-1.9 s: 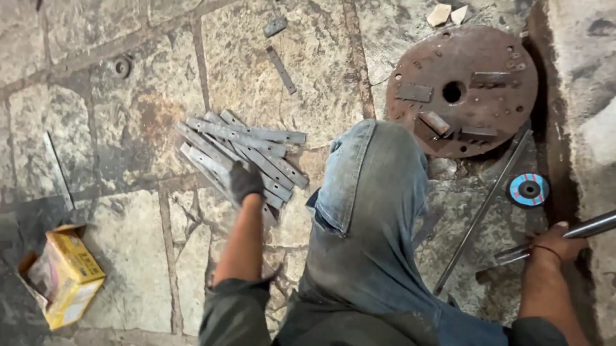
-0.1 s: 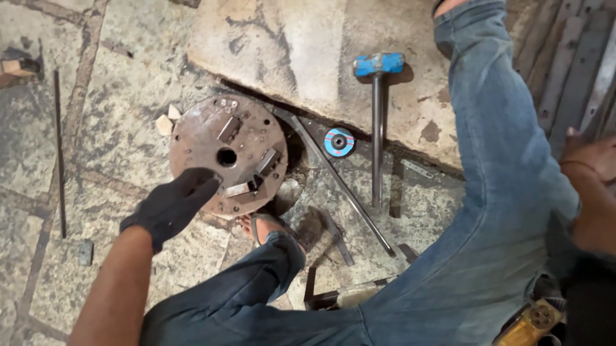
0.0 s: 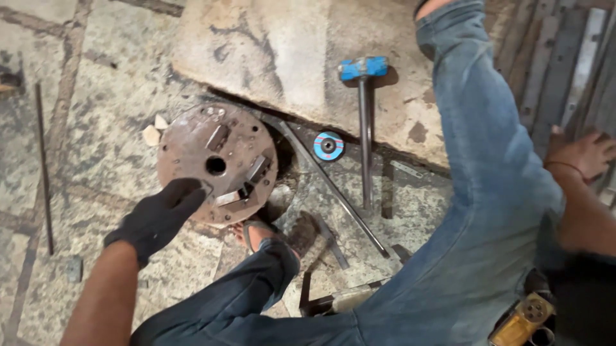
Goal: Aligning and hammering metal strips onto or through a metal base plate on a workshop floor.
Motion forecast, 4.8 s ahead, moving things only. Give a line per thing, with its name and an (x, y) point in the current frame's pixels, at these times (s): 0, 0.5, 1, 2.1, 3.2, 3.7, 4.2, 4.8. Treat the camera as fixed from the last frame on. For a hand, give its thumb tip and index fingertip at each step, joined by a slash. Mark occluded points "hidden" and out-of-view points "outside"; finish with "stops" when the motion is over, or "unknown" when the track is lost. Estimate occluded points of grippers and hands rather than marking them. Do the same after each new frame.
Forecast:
long flat steel strip with holes: hidden (608, 78) outside (344, 51) (356, 46) (352, 60) stops
long square steel bar: (335, 189) (335, 189) (335, 189) (331, 177) (310, 71) (333, 84) stops
left hand: (202, 195)/(196, 184) (200, 197)/(195, 186) (240, 192)/(226, 176) (336, 187)/(328, 190) (325, 116)/(317, 85) (346, 122)/(337, 96) stops
right hand: (564, 127)/(610, 133) (584, 126)/(589, 127) outside (364, 121)/(363, 99) (372, 129)/(379, 90) (366, 131)/(376, 92) stops

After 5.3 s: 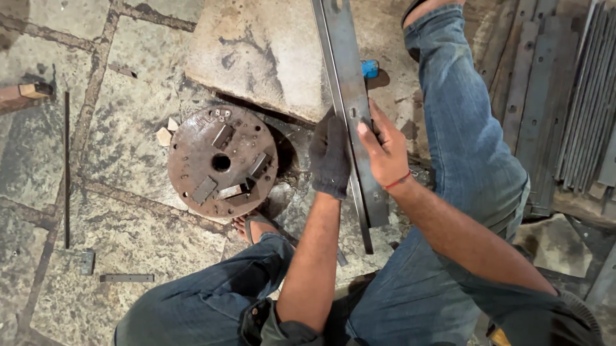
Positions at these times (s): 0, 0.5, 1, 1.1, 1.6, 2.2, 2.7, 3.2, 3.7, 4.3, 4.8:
long square steel bar: (340, 111) (340, 110) (342, 117) (342, 119) (343, 118) (326, 114) (344, 118) (345, 118) (345, 117) (343, 121) (340, 111)
right hand: (361, 126)/(367, 98) (361, 128)/(368, 100) (361, 129)/(369, 102) (362, 130)/(370, 102) (353, 135)/(366, 100) (369, 125)/(359, 132) (363, 124)/(371, 141) (364, 125)/(371, 140) (365, 124)/(370, 140) (363, 126)/(365, 139) (364, 129)/(361, 118)

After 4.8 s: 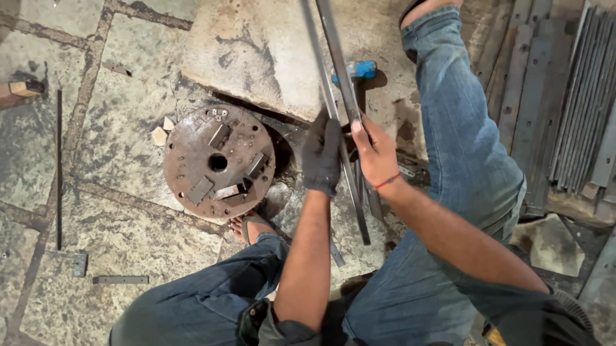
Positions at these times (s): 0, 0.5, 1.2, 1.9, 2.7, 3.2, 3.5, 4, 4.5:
long flat steel strip with holes: (346, 86) (340, 91) (347, 102) (346, 101) (347, 104) (337, 111) (341, 140) (340, 124) (335, 93)
long square steel bar: (332, 108) (339, 112) (339, 121) (339, 123) (339, 126) (331, 130) (321, 184) (323, 196) (323, 196)
left hand: (334, 123)/(326, 108) (341, 126)/(336, 109) (337, 124)/(334, 107) (338, 125)/(334, 108) (338, 127)/(335, 111) (340, 139)/(336, 133) (327, 183)/(319, 182) (345, 177)/(356, 188) (337, 145)/(341, 155)
right hand: (356, 126)/(353, 115) (348, 134)/(352, 111) (355, 136)/(353, 117) (355, 136)/(353, 117) (354, 139)/(353, 121) (346, 145)/(352, 126) (337, 151)/(346, 134) (340, 132)/(351, 120) (379, 151)/(394, 147)

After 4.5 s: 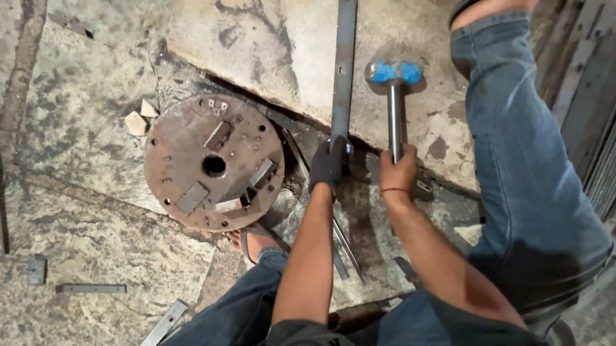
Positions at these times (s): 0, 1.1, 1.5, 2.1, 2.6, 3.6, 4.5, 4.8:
blue-headed sledgehammer: (397, 117) (365, 80) (361, 110) (366, 104) (366, 98) (359, 77) (349, 70) (393, 106)
long flat steel strip with holes: (343, 72) (346, 61) (344, 63) (342, 56) (346, 43) (337, 35) (334, 43) (329, 32)
left hand: (341, 138)/(341, 146) (343, 131)/(341, 138) (343, 131)/(340, 147) (343, 122)/(337, 135) (349, 112)/(330, 130) (343, 114)/(333, 122) (343, 118)/(342, 125) (337, 117)/(332, 128)
right hand: (386, 147)/(402, 143) (367, 108)/(374, 118) (366, 133)/(368, 148) (383, 137)/(379, 157) (387, 136)/(381, 154) (379, 117)/(372, 135) (375, 108)/(372, 130) (407, 138)/(400, 157)

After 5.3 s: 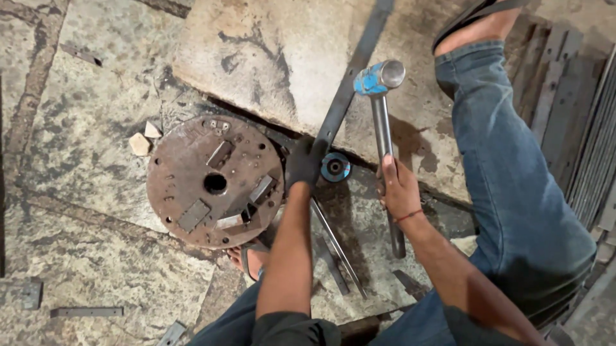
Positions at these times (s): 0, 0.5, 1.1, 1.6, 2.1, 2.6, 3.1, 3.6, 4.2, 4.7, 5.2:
blue-headed sledgehammer: (383, 135) (393, 124) (372, 135) (369, 118) (372, 106) (359, 86) (347, 78) (352, 95) (356, 131) (353, 143) (357, 116)
long flat steel strip with holes: (354, 72) (355, 72) (363, 73) (354, 65) (338, 71) (333, 84) (326, 93) (322, 83) (323, 65) (327, 61) (328, 71)
left hand: (326, 146)/(316, 144) (330, 151)/(318, 129) (325, 148)/(326, 144) (324, 138)/(302, 136) (324, 144)/(316, 156) (331, 159)/(330, 174) (330, 166)/(333, 180) (322, 153)/(325, 165) (322, 136)/(320, 151) (322, 131)/(324, 147) (323, 143)/(326, 159)
right hand: (389, 158)/(380, 178) (399, 156)/(387, 173) (377, 160)/(375, 175) (377, 146)/(373, 165) (379, 136)/(373, 155) (365, 113)/(359, 136) (353, 106)/(348, 126) (358, 124)/(353, 141) (361, 152)/(357, 168) (357, 162)/(356, 179) (361, 140)/(357, 156)

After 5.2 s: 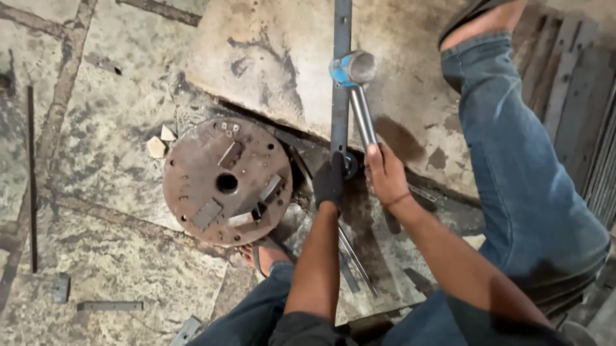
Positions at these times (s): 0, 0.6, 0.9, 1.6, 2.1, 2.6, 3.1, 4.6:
blue-headed sledgehammer: (365, 123) (362, 143) (358, 117) (353, 96) (404, 118) (390, 121) stops
long flat steel strip with holes: (341, 85) (339, 120) (340, 128) (334, 129) (340, 100) (355, 95) (336, 84) (315, 95)
long square steel bar: (334, 221) (334, 221) (334, 221) (334, 221) (334, 221) (334, 221) (324, 216) (323, 128)
left hand: (337, 152)/(341, 167) (345, 192)/(351, 206) (350, 208)/(351, 206) (342, 199)/(350, 211) (348, 178)/(356, 191) (364, 187)/(356, 186) (324, 201)/(315, 206) (314, 107)/(303, 85)
right hand: (371, 147)/(368, 162) (365, 153)/(364, 173) (366, 141)/(364, 157) (356, 109)/(360, 133) (398, 134)/(415, 125) (362, 133)/(359, 130) (362, 160)/(352, 143) (353, 178)/(342, 154)

